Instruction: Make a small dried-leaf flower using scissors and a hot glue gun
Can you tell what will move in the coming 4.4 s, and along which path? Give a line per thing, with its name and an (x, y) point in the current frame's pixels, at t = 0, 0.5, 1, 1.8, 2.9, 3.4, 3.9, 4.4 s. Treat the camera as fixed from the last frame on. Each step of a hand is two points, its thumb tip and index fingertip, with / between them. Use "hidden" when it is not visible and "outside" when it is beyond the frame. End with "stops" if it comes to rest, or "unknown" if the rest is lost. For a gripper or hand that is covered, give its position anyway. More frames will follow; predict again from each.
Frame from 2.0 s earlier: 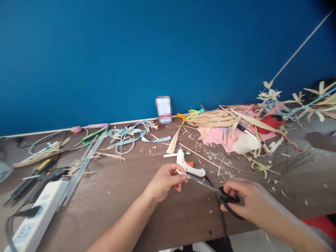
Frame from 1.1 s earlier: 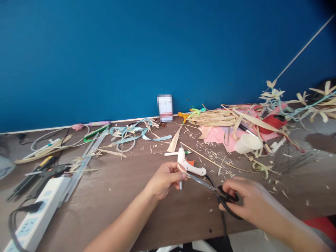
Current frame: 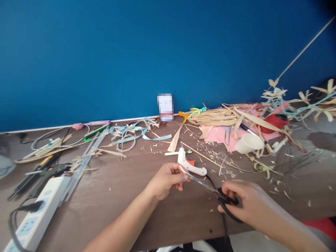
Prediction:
black-handled scissors: (216, 193) (216, 193) (216, 193) (219, 194) (228, 198) (244, 190) (248, 187) hidden
small dried leaf piece: (183, 171) (185, 173) (188, 176) (194, 179) (201, 182) (204, 182) (195, 169) (184, 158)
left hand: (191, 178)/(189, 177) (191, 178)/(189, 180) (194, 179)/(191, 182) (197, 176)/(194, 183) (204, 186)/(204, 183) (209, 183)/(205, 181) (197, 163)/(194, 167) (190, 162)/(190, 163)
right hand: (224, 204)/(230, 203) (224, 204)/(231, 203) (222, 203)/(230, 203) (224, 206)/(231, 204) (230, 212)/(240, 206) (242, 197)/(253, 201) (260, 198)/(266, 198) (212, 155)/(211, 159)

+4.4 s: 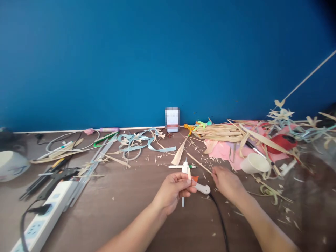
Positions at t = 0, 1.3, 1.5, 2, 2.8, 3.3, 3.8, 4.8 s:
small dried leaf piece: (189, 175) (181, 190) (180, 192) (196, 190) (183, 191) (180, 167) hidden hidden
thin wooden stick: (206, 169) (189, 199) (285, 148) (198, 166) (217, 145) (217, 155) (236, 178) hidden
thin dried leaf strip: hidden hidden hidden hidden hidden hidden (196, 139) (200, 165)
left hand: (195, 180)/(194, 181) (192, 211)/(198, 217) (183, 194)/(182, 202) (197, 194)/(194, 198) (186, 189)/(183, 196) (182, 170)/(181, 177) (191, 142)/(194, 143) (204, 172)/(203, 176)
right hand: (216, 173)/(215, 176) (204, 206)/(212, 216) (259, 171)/(262, 191) (198, 184)/(203, 188) (221, 150)/(219, 152) (223, 162)/(221, 162) (249, 192)/(242, 184) (206, 164)/(199, 159)

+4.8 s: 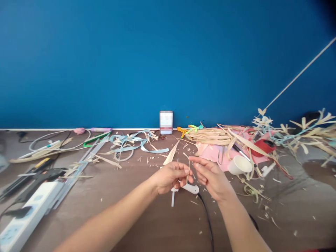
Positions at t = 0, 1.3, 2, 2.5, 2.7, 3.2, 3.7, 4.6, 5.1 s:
thin dried leaf strip: (189, 165) (182, 177) (183, 185) (188, 189) (188, 189) (189, 190) (187, 190) (181, 186) (179, 186)
left hand: (192, 171)/(191, 175) (186, 189)/(183, 189) (188, 190)/(187, 194) (188, 191)/(189, 197) (189, 191)/(189, 196) (191, 193)/(191, 199) (192, 192)/(193, 200) (177, 176)/(179, 179) (175, 175)/(178, 177)
right hand: (194, 164)/(189, 159) (183, 178)/(186, 179) (184, 183)/(190, 187) (189, 182)/(185, 183) (189, 184)/(186, 184) (189, 187)/(190, 191) (187, 187)/(195, 194) (183, 191)/(184, 195) (184, 192)/(186, 208)

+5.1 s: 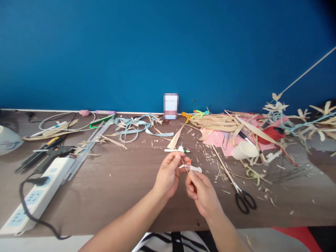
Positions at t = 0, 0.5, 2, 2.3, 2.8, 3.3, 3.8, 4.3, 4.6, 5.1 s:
thin dried leaf strip: (184, 165) (188, 161) (187, 172) (187, 172) (187, 172) (187, 173) (187, 172) stops
left hand: (180, 154)/(183, 156) (191, 165)/(191, 171) (191, 174)/(194, 174) (191, 174)/(190, 176) (190, 174)/(189, 176) (190, 174)/(187, 172) (190, 171)/(188, 174) (184, 170)/(185, 170) (185, 169)/(187, 169) (184, 173)/(185, 175)
right hand: (189, 170)/(190, 185) (202, 166)/(199, 161) (191, 170)/(187, 172) (189, 170)/(186, 173) (189, 170)/(188, 171) (189, 172)/(187, 176) (189, 173)/(189, 177) (190, 170)/(188, 169) (188, 171)/(186, 172) (187, 170)/(189, 178)

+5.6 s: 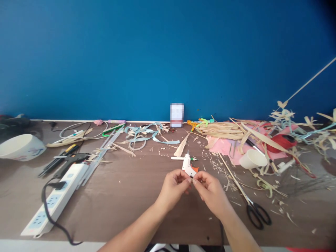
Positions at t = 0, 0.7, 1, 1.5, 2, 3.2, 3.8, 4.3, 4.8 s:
left hand: (193, 179)/(190, 181) (190, 177)/(190, 180) (191, 175)/(193, 179) (193, 179)/(191, 181) (193, 178)/(191, 183) (186, 176)/(189, 173) (190, 179)/(193, 181) (185, 179)/(189, 181) (186, 180)/(191, 182)
right hand: (193, 179)/(194, 185) (196, 176)/(196, 181) (195, 177)/(195, 182) (201, 175)/(201, 178) (195, 181)/(189, 180) (194, 179)/(195, 183) (197, 182)/(196, 186) (198, 181)/(198, 186) (198, 182)/(198, 188)

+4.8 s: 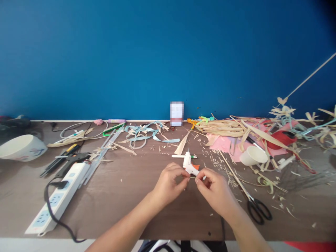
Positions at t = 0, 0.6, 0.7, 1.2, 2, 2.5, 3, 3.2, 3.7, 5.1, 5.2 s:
thin dried leaf strip: (193, 178) (191, 175) (189, 174) (188, 169) (188, 163) (189, 166) (188, 169) (189, 168) (192, 172) (196, 173) (195, 174)
left hand: (187, 178)/(191, 180) (186, 175)/(189, 177) (186, 174)/(189, 176) (182, 169)/(184, 172) (184, 168)/(186, 163) (186, 167)/(187, 167) (186, 167)/(186, 170) (187, 168)/(187, 171) (193, 174)/(194, 171) (196, 173)/(197, 171) (197, 175)/(198, 171)
right hand: (198, 179)/(199, 185) (196, 179)/(191, 170) (194, 176)/(188, 176) (195, 168)/(193, 173) (195, 164)/(192, 168) (192, 168)/(189, 171) (186, 172)/(186, 175) (190, 168)/(185, 175) (191, 171)/(191, 183) (194, 176)/(195, 183) (195, 176)/(195, 183)

